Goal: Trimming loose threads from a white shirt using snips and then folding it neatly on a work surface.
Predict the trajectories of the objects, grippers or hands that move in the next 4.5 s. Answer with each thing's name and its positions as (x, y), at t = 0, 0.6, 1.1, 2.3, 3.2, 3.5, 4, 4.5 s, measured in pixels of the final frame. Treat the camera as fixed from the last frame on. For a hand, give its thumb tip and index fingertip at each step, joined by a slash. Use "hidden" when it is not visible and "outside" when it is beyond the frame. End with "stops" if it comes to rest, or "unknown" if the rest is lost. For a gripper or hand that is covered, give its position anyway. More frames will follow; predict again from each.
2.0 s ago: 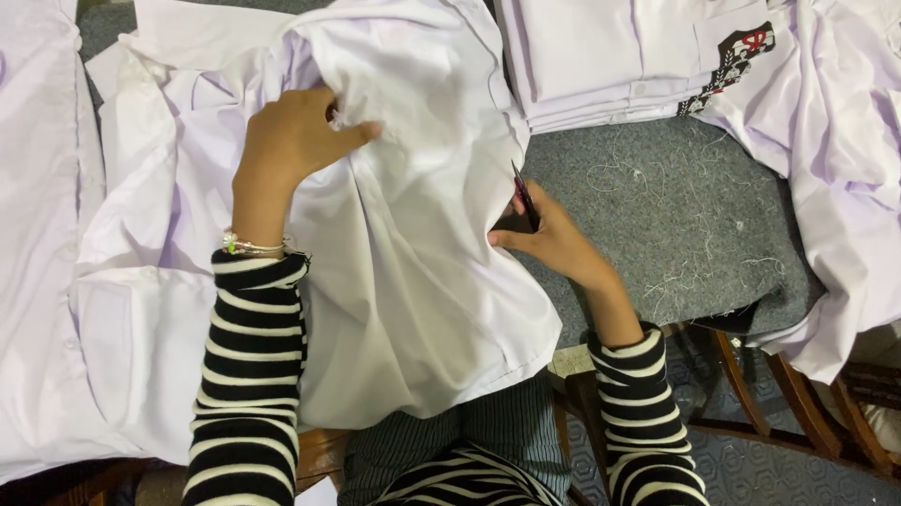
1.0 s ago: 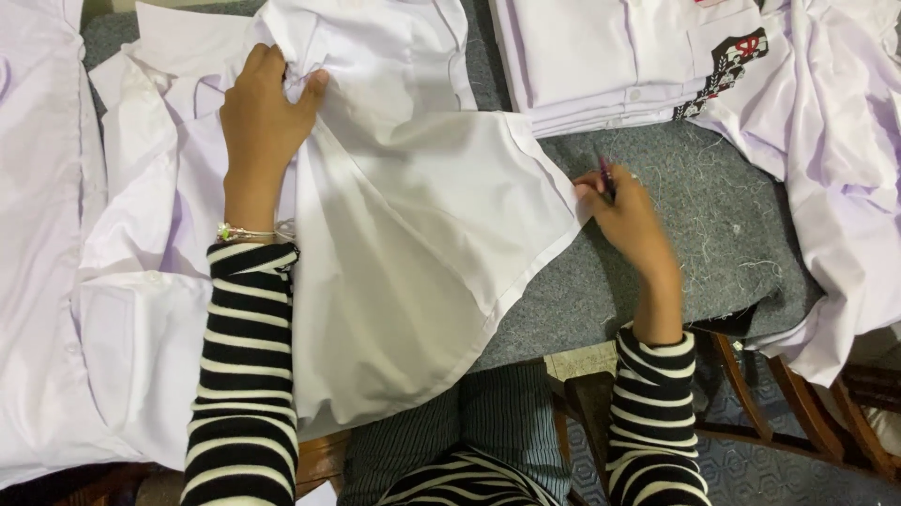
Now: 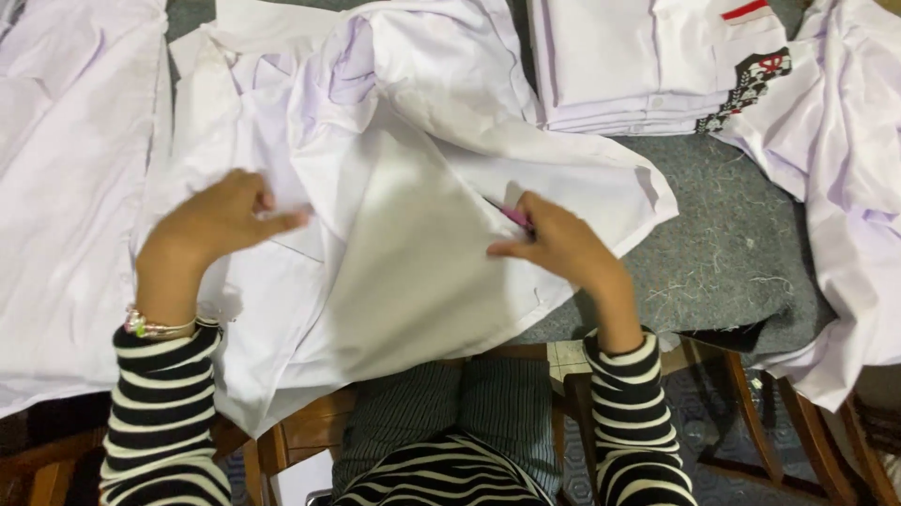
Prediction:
white shirt: (408, 204) (410, 207) (446, 166) (415, 186) (402, 179) (407, 169) (384, 172) (374, 181)
pink-handled thread snips: (512, 214) (552, 192) (666, 160) (466, 243) (397, 294) (448, 285) (478, 295) (439, 334)
left hand: (309, 217)/(269, 219) (270, 140)/(255, 135) (357, 27)/outside (245, 239)/(263, 235) (304, 262)/(321, 239) (278, 268)/(292, 229) (271, 359)/(327, 316) (323, 363)/(377, 337)
right hand: (490, 253)/(529, 233) (549, 210)/(541, 186) (650, 159)/(659, 158) (449, 261)/(455, 258) (353, 345)/(390, 307) (397, 281)/(434, 282) (404, 262)/(451, 289) (386, 317)/(431, 333)

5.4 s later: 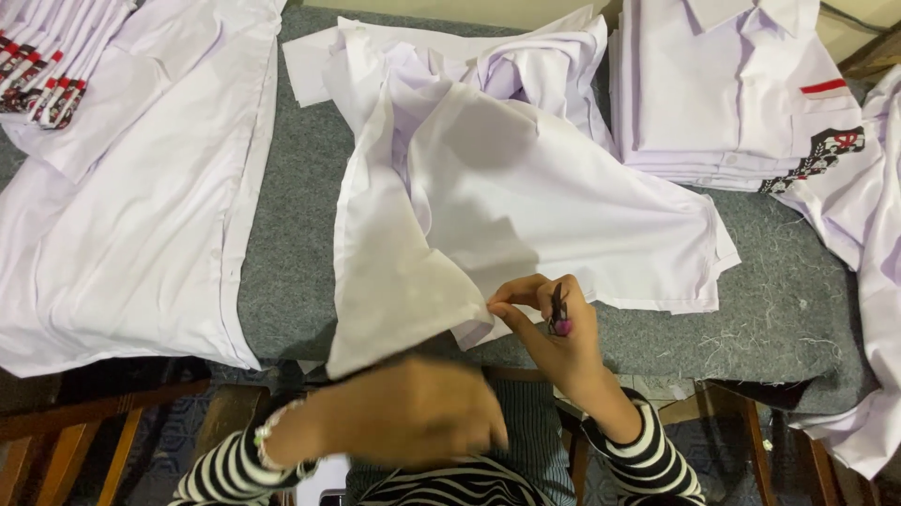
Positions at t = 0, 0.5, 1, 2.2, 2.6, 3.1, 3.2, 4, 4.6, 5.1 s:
pink-handled thread snips: (559, 311) (544, 335) (567, 299) (559, 300) (559, 299) (564, 288) (570, 284) (511, 304) (502, 319) (500, 324)
left hand: (488, 433)/(497, 443) (477, 332)/(468, 311) (453, 300)/(455, 291) (461, 301)/(472, 295) (484, 323)/(474, 296) (468, 318)/(466, 307) (473, 317)/(473, 304) (468, 323)/(458, 306) (470, 333)/(469, 293) (471, 340)/(471, 298)
right hand: (501, 311)/(550, 317) (485, 320)/(523, 334) (511, 292)/(544, 306) (492, 312)/(533, 313) (490, 308)/(533, 312) (499, 298)/(541, 300) (505, 291)/(545, 294) (499, 314)/(491, 306) (496, 333)/(486, 312) (492, 337)/(487, 319)

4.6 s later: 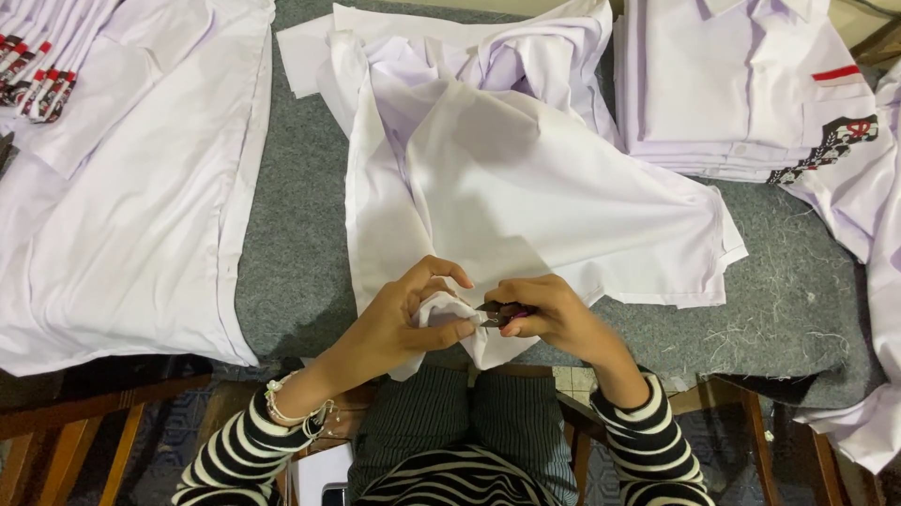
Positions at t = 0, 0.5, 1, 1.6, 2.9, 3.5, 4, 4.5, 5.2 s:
pink-handled thread snips: (504, 313) (502, 319) (499, 321) (501, 321) (518, 337) (528, 329) (508, 288) (520, 311) (527, 304)
left hand: (472, 329)/(470, 288) (472, 336)/(472, 292) (472, 335)/(474, 293) (474, 337)/(474, 293) (471, 331)/(467, 290) (485, 349)/(483, 297) (481, 336)/(472, 288) (483, 336)/(477, 289) (478, 313)/(478, 301)
right hand: (498, 329)/(488, 307) (494, 332)/(489, 313) (495, 335)/(490, 316) (492, 335)/(489, 316) (498, 357)/(493, 322) (480, 336)/(476, 309) (521, 296)/(486, 299) (481, 333)/(483, 300) (489, 302)/(488, 296)

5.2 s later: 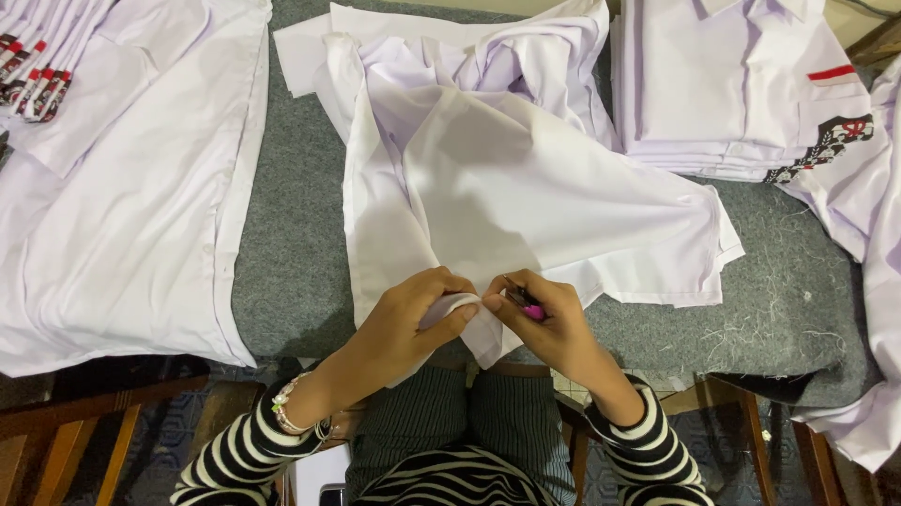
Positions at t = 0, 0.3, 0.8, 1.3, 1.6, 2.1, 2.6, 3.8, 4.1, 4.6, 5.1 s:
pink-handled thread snips: (525, 304) (533, 295) (504, 303) (493, 312) (493, 312) (496, 312) (505, 296) (505, 304) (534, 280) (484, 291) (500, 291)
left hand: (476, 313)/(475, 301) (468, 304)/(470, 293) (469, 305)/(472, 303) (471, 317)/(476, 307) (473, 316)/(478, 308) (473, 319)/(476, 309) (471, 313)/(472, 300) (470, 311)/(467, 304) (460, 369)/(460, 354) (419, 356)/(410, 345) (422, 340)/(412, 328)
right hand: (487, 302)/(485, 296) (500, 299)/(498, 287) (495, 311)/(484, 296) (492, 322)/(481, 311) (490, 321)/(485, 316) (490, 319)/(493, 321) (503, 296)/(490, 302) (501, 304)/(508, 318) (514, 307)/(518, 289) (473, 311)/(471, 289) (489, 298)/(484, 291)

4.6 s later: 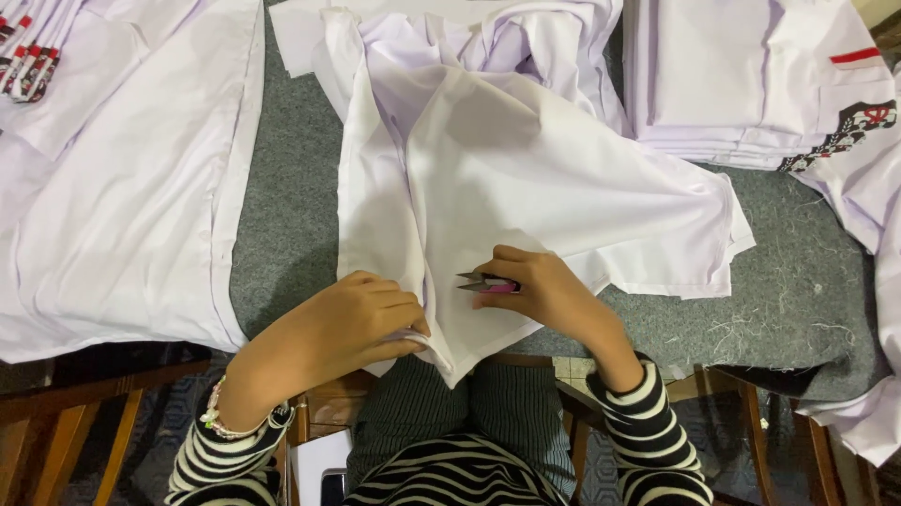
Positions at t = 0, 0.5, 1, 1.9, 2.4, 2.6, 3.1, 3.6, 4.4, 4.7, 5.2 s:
pink-handled thread snips: (489, 282) (505, 282) (514, 356) (525, 310) (528, 314) (518, 317) (512, 312) (516, 316) (516, 306) (508, 316) (511, 309)
left hand: (421, 349)/(412, 337) (424, 333)/(415, 320) (440, 318)/(436, 299) (464, 325)/(454, 311) (462, 321)/(454, 310) (466, 323)/(455, 313) (467, 328)/(459, 314) (466, 329)/(463, 315) stops
right hand: (477, 302)/(475, 280) (493, 289)/(488, 282) (487, 363)/(468, 356) (481, 311)/(481, 300) (485, 317)/(481, 308) (481, 320)/(474, 306) (483, 317)/(475, 306) (483, 318)/(475, 309) (490, 312)/(479, 298) (491, 323)/(481, 308) (496, 316)/(486, 307)

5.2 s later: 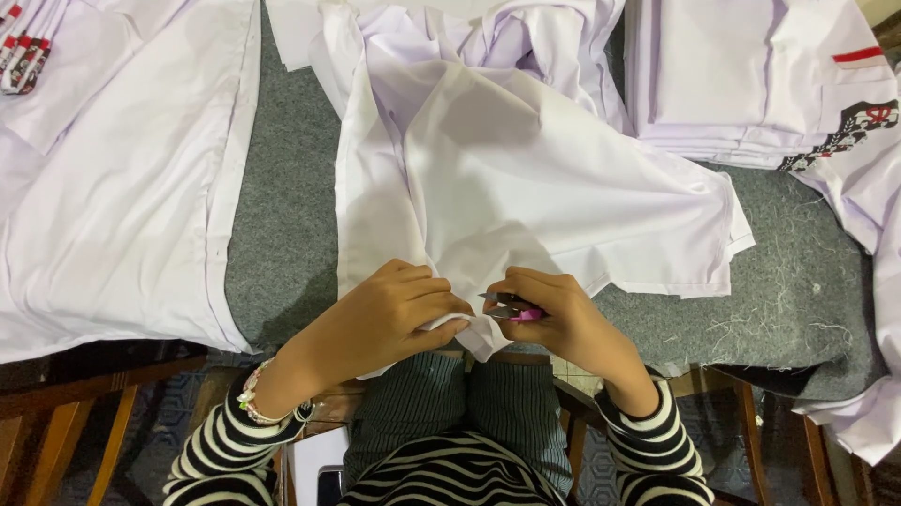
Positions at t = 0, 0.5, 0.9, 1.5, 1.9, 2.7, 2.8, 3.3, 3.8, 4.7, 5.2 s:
white shirt: (497, 173) (497, 173) (498, 174) (497, 174) (499, 175) (495, 173) (495, 173) (497, 173) (496, 173) (430, 207) (378, 242)
pink-handled thread snips: (511, 308) (536, 281) (529, 297) (526, 308) (507, 324) (518, 343) (510, 347) (519, 305) (558, 297) (476, 334) (499, 272)
left hand: (466, 328)/(466, 315) (463, 323)/(459, 314) (467, 329)/(461, 322) (471, 321)/(475, 312) (469, 308)/(468, 314) (368, 264)/(356, 261) (357, 275)/(334, 265) (367, 269)/(338, 273) (365, 250)/(347, 262) (184, 217)/(178, 227) (39, 270)/(31, 270)
right hand: (495, 315)/(485, 306) (554, 285)/(503, 274) (488, 312)/(484, 299) (488, 310)/(481, 301) (495, 329)/(480, 305) (501, 355)/(485, 333) (498, 355)/(481, 335) (531, 311)/(513, 295) (543, 301)/(545, 293) (454, 352)/(452, 336) (471, 291)/(490, 263)

